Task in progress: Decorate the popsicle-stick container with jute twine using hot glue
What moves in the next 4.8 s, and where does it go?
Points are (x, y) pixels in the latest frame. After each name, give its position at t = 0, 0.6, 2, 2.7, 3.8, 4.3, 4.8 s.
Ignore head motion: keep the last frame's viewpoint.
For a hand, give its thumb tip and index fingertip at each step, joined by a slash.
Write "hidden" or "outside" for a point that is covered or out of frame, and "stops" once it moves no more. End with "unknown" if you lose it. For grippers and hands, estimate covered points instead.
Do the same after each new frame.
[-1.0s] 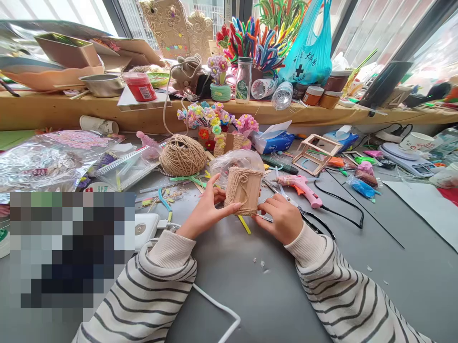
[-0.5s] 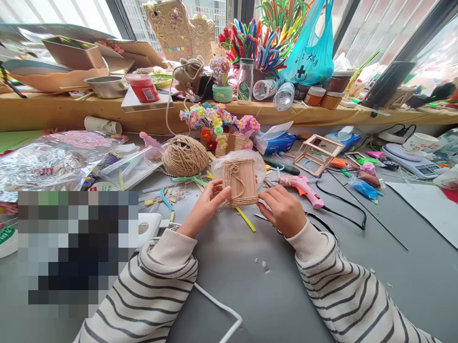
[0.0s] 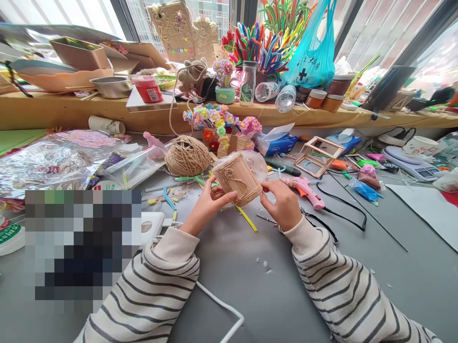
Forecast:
left hand: (236, 191)/(222, 174) (236, 190)/(219, 173) (236, 204)/(236, 205) (236, 201)/(235, 203) (239, 201)/(235, 203) (244, 193)/(227, 175) (242, 192)/(228, 177)
right hand: (262, 192)/(256, 187) (246, 194)/(252, 180) (245, 196)/(249, 187) (249, 195)/(254, 186) (250, 201)/(255, 190) (250, 200)/(256, 190) (303, 185)/(301, 185)

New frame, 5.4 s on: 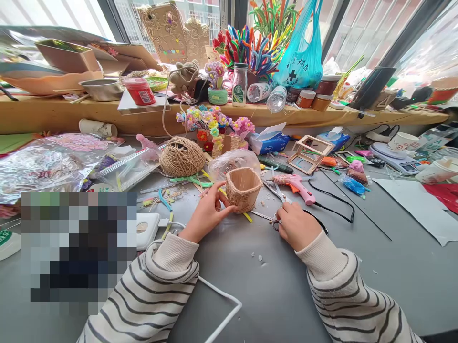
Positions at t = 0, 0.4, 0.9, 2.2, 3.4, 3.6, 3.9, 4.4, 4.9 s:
popsicle-stick container with twine: (243, 190) (242, 190) (242, 190) (224, 178) (226, 180) (225, 180) stops
small silver scissors: (272, 221) (274, 222) (259, 243) (237, 219) (237, 216) stops
left hand: (237, 207)/(227, 184) (231, 218)/(225, 209) (233, 208)/(222, 192) (218, 182)/(211, 178) (219, 183)/(215, 182) (219, 183)/(214, 182) (217, 181)/(213, 179) (215, 181)/(205, 175) (219, 183)/(205, 174)
right hand: (284, 221)/(280, 220) (281, 225)/(282, 227) (252, 251)/(269, 256) (235, 236)/(246, 237) (233, 232)/(245, 232) (231, 233)/(242, 231) (229, 239)/(240, 232) (229, 237)/(239, 228) (234, 231)/(238, 226)

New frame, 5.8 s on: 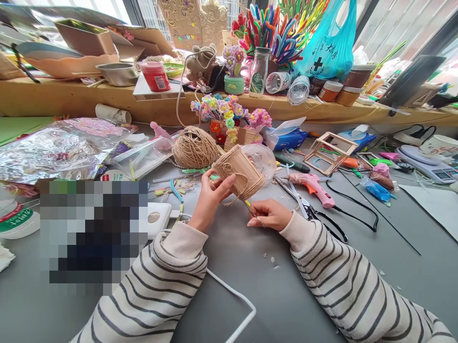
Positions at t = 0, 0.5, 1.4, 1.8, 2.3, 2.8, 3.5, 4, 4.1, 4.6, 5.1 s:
popsicle-stick container with twine: (239, 172) (240, 174) (240, 175) (241, 176) (241, 178) (240, 176) (238, 176) (238, 176) (236, 175) (247, 186) (250, 183)
small silver scissors: (252, 212) (251, 212) (252, 212) (251, 211) (250, 210) (250, 209) (252, 221) (276, 200) (271, 205) hidden hidden
short piece of jute twine: hidden hidden (230, 202) (231, 201) (232, 198) (231, 199) (229, 224) stops
left hand: (233, 176)/(218, 169) (235, 178)/(219, 170) (236, 178)/(220, 170) (235, 178)/(221, 171) (235, 178)/(221, 172) (235, 178)/(220, 172) (233, 177)/(219, 171) (231, 176)/(217, 171) (231, 176)/(217, 170) (241, 185)/(226, 172) (243, 188)/(227, 174)
right hand: (246, 224)/(261, 219) (247, 226)/(262, 221) (245, 225)/(265, 219) (244, 224)/(264, 219) (246, 223)/(260, 221) (245, 223)/(263, 220) (248, 235)/(264, 227) (277, 206)/(280, 206) (276, 206)/(280, 206) (259, 205)/(253, 200) (260, 201)/(255, 195)

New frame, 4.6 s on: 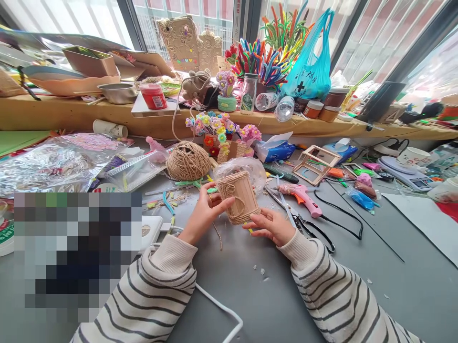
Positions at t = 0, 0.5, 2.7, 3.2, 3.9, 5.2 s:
popsicle-stick container with twine: (238, 197) (240, 194) hidden (242, 178) (246, 183) (244, 183)
right hand: (249, 216)/(244, 211) (250, 212)/(246, 206) (254, 214)/(246, 215) (258, 210)/(254, 194) (256, 200)/(252, 197) (254, 200)/(251, 199)

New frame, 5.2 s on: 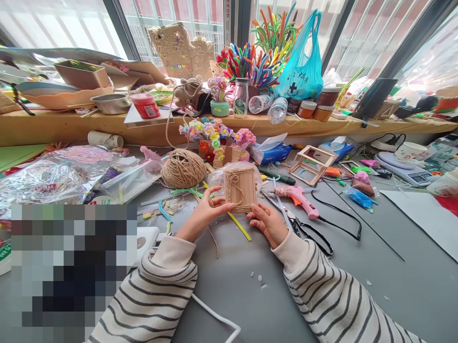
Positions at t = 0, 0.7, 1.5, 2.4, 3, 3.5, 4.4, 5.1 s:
popsicle-stick container with twine: (240, 189) (239, 190) (235, 197) (180, 187) (174, 188) (207, 182) (245, 183) (280, 191)
left hand: (235, 203)/(223, 189) (233, 205)/(222, 190) (231, 202)/(212, 181) (183, 183)/(200, 172) (189, 186)/(206, 175) (185, 178)/(202, 170) (211, 189)/(210, 180) (200, 186)/(210, 185)
right hand: (250, 206)/(247, 204) (250, 207)/(247, 205) (252, 206)/(246, 204) (261, 199)/(254, 200) (259, 200)/(252, 202) (254, 203)/(251, 201) (260, 199)/(251, 189) (268, 196)/(254, 205)

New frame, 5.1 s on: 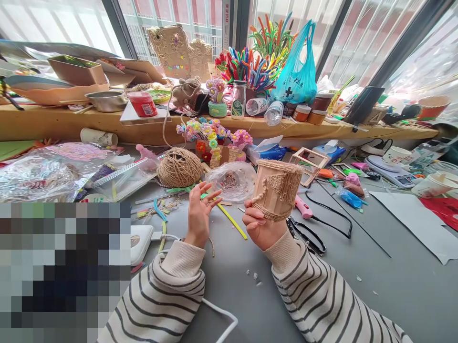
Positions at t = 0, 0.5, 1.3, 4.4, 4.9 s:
left hand: (197, 185)/(207, 184) (219, 189)/(217, 183) (222, 190)/(221, 184) (259, 230)/(266, 208) (259, 231)/(268, 211)
right hand: (264, 194)/(250, 204) (260, 197)/(248, 209) (252, 204)/(248, 212) unknown

